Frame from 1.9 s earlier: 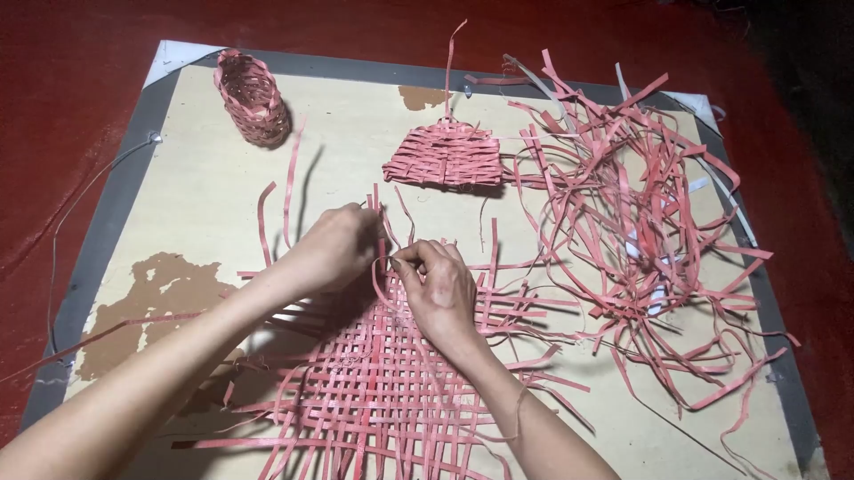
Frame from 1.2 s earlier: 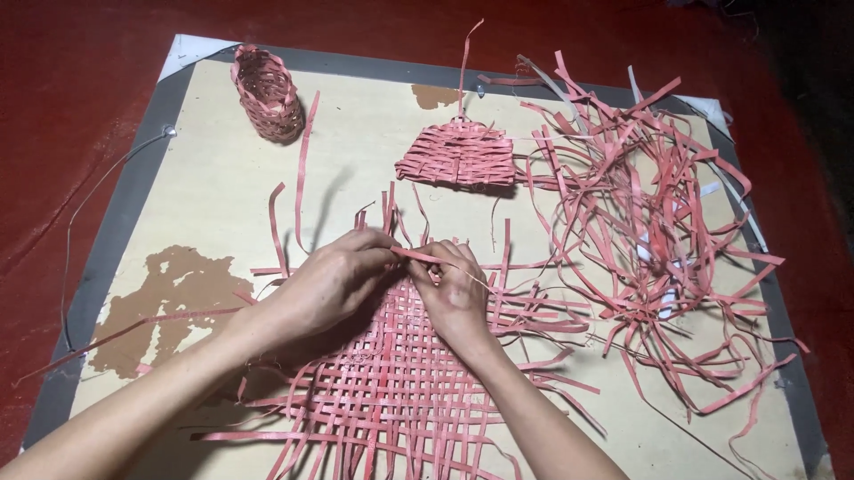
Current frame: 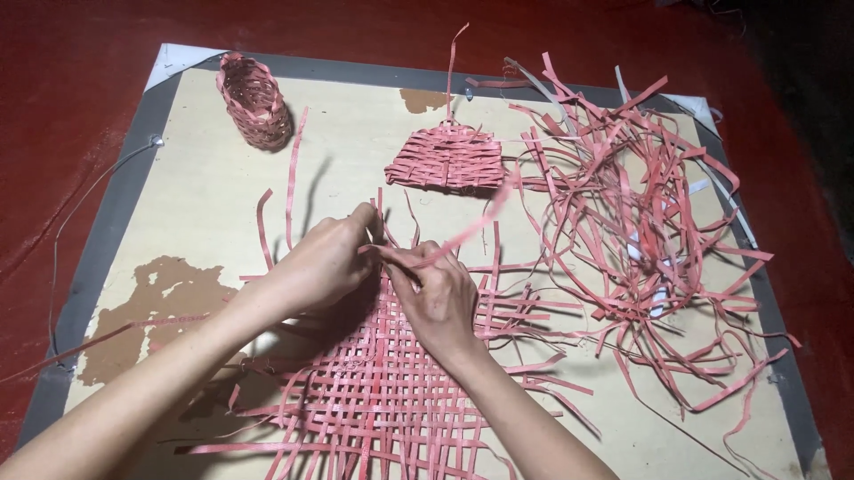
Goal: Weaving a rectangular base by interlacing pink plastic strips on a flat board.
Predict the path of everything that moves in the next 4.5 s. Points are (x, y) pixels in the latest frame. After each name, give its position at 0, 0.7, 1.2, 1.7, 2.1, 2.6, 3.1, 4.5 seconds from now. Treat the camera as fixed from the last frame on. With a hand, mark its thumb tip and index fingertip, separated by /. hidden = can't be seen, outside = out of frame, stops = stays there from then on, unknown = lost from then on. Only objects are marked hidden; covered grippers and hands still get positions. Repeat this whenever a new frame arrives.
long pink plastic strip: (411, 260) (392, 254) (383, 267) (384, 264) (390, 268) (381, 259) (381, 222) (413, 256)
left hand: (367, 259)/(375, 238) (365, 233)/(378, 225) (367, 247)/(366, 250) (372, 256)/(375, 256) (368, 272)/(375, 274) (364, 254)/(368, 251) (378, 235)/(360, 238) (372, 254)/(382, 248)

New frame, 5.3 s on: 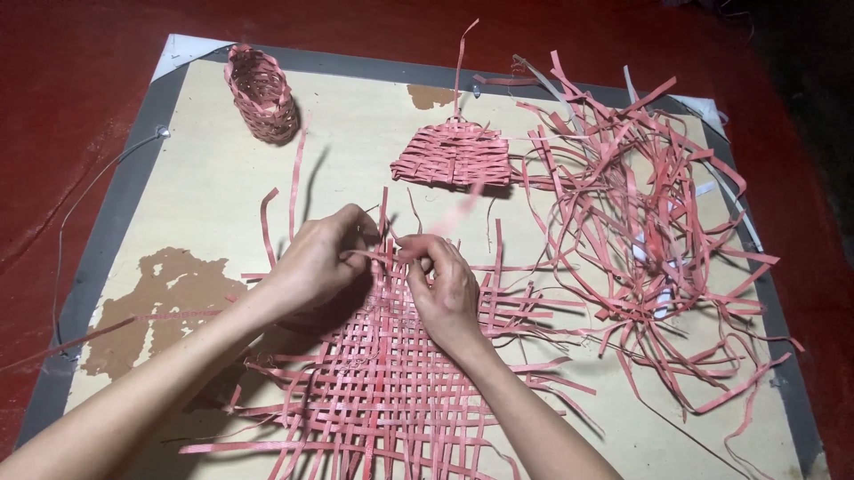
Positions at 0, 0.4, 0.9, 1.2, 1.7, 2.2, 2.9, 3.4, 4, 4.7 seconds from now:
long pink plastic strip: (374, 255) (349, 200) (390, 238) (407, 257) (406, 268) (360, 260) (375, 271) (381, 298) (394, 245) (396, 265)
left hand: (355, 262)/(371, 241) (366, 254)/(375, 247) (365, 259)/(373, 254) (364, 261)/(375, 260) (368, 259)/(374, 258) (376, 263)/(375, 264) (371, 266)/(369, 262) (376, 269)/(364, 266) (366, 268)/(363, 263) (364, 265)/(367, 262)
right hand: (412, 267)/(397, 253) (422, 272)/(404, 244) (409, 271)/(401, 257) (403, 268)/(407, 263) (403, 266)/(402, 267) (406, 270)/(407, 268) (402, 273)/(399, 269) (402, 274)/(403, 271) (392, 281)/(383, 278) (444, 283)/(440, 279)

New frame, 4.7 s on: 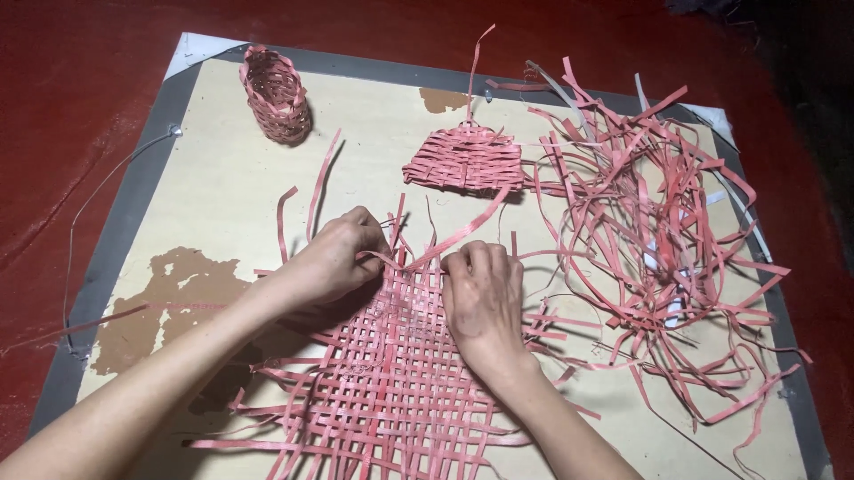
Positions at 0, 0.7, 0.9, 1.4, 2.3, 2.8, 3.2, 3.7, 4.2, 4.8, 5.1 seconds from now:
flat pink woven lattice base: (398, 364) (401, 371) (402, 369) (405, 375) (409, 374) (418, 366) (418, 365) (414, 358) (422, 354) (417, 390) (417, 390)
long pink plastic strip: (407, 265) (421, 265) (409, 261) (343, 227) (367, 230) (458, 235) (462, 261) (445, 265) (525, 127) (614, 210) (843, 185)
left hand: (375, 265)/(378, 262) (372, 267)/(380, 259) (364, 271)/(372, 261) (345, 255)/(350, 259) (428, 237)/(429, 245) (453, 237)/(445, 239) (456, 269)/(453, 267) (447, 265)/(446, 270) (490, 126)/(514, 116) (671, 336)/(758, 330) outside
right hand: (455, 284)/(451, 280) (423, 393)/(444, 326) (434, 382)/(445, 316) (436, 391)/(440, 323) (442, 361)/(449, 319) (445, 357)/(452, 316) (448, 357)/(455, 315) (445, 343)/(465, 296) (462, 343)/(473, 300) (605, 311)/(599, 310) (775, 255)/(749, 230)

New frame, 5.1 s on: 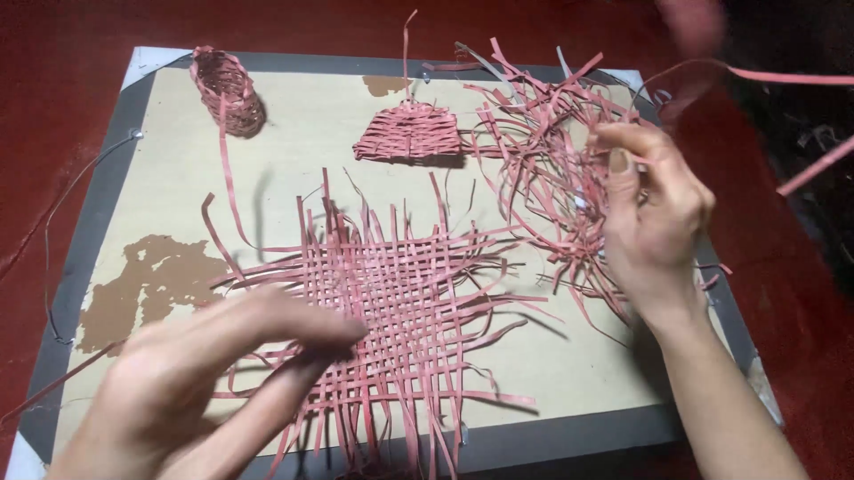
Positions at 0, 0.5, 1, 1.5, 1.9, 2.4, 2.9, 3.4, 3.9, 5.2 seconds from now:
flat pink woven lattice base: (382, 315) (382, 315) (382, 315) (376, 326) (373, 338) (367, 358) (352, 353) (388, 334) (371, 327) (380, 316)
long pink plastic strip: (654, 83) (634, 269) (654, 264) (556, 205) (525, 279) (562, 348) (750, 209) (754, 245) (556, 272) (460, 355)
left hand: (307, 367)/(352, 341) outside outside (290, 479)/(288, 415) (316, 443)/(295, 407) (286, 392)/(275, 362) (217, 330)/(248, 315) (312, 264)/(331, 233) (308, 346)/(317, 310) (348, 404)/(347, 372)
right hand: (620, 147)/(604, 134) (633, 246)/(593, 230) (639, 231)/(623, 210) (540, 213)/(508, 201) (501, 239)/(483, 250) (537, 320)/(492, 323) outside/(801, 190) (732, 197)/(639, 208) (486, 226)/(460, 224) (432, 393)/(432, 346)

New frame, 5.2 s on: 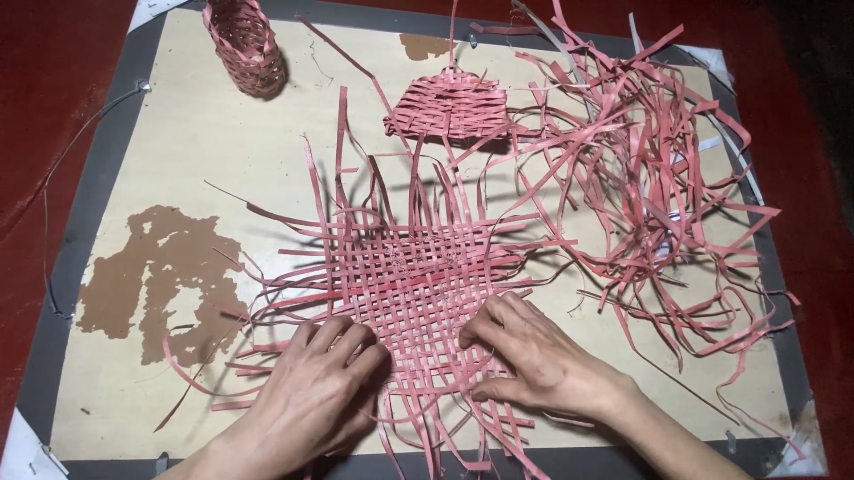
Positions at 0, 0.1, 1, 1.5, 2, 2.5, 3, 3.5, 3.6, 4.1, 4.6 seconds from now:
long pink plastic strip: (500, 357) (498, 353) (442, 265) (430, 274) (430, 270) (429, 271) (431, 264) (636, 252) (559, 243) (448, 284) (445, 290)
left hand: (373, 395)/(374, 361) (366, 397)/(372, 362) (354, 294)/(363, 219) (376, 296)/(362, 232) (380, 291)/(362, 220) (381, 289)/(365, 220) (373, 287)/(356, 224) (329, 273)/(342, 220) (306, 266)/(339, 215) (334, 273)/(334, 220) (305, 283)/(334, 223)
right hand: (466, 395)/(470, 344) (465, 389)/(467, 342) (453, 270)/(445, 236) (443, 264)/(437, 223) (445, 260)/(431, 210) (445, 265)/(430, 214) (444, 259)/(435, 215) (584, 229)/(546, 198) (524, 244)/(502, 216) (454, 251)/(457, 218) (456, 254)/(461, 213)

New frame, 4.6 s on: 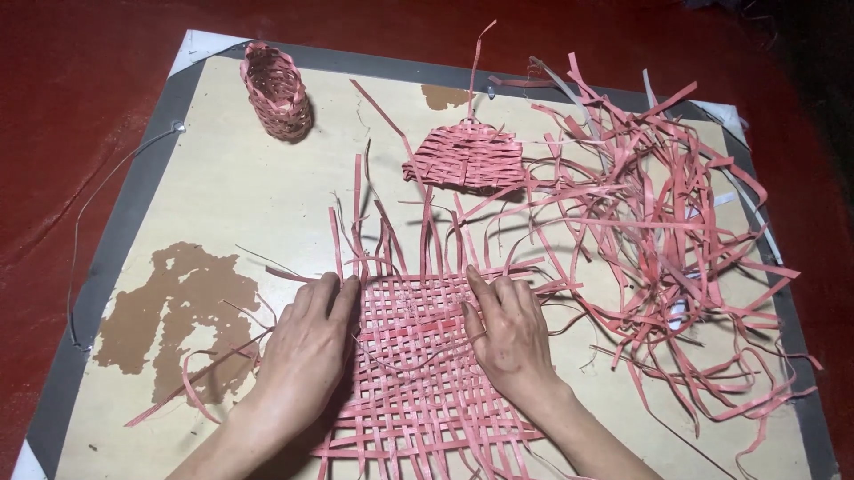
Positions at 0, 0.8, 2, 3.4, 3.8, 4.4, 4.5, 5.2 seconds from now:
flat pink woven lattice base: (416, 357) (425, 357) (407, 362) (429, 371) stops
long pink plastic strip: (454, 347) (448, 327) (408, 335) (481, 385) (468, 325) outside outside (458, 309)
left hand: (314, 334)/(346, 275) (382, 340)/(370, 280) (389, 337)/(373, 276) unknown
right hand: (467, 309)/(473, 269) (470, 312)/(475, 273) (413, 310)/(416, 276) (759, 426)/(744, 402) outside outside (528, 451)/outside (545, 281)/(557, 209)

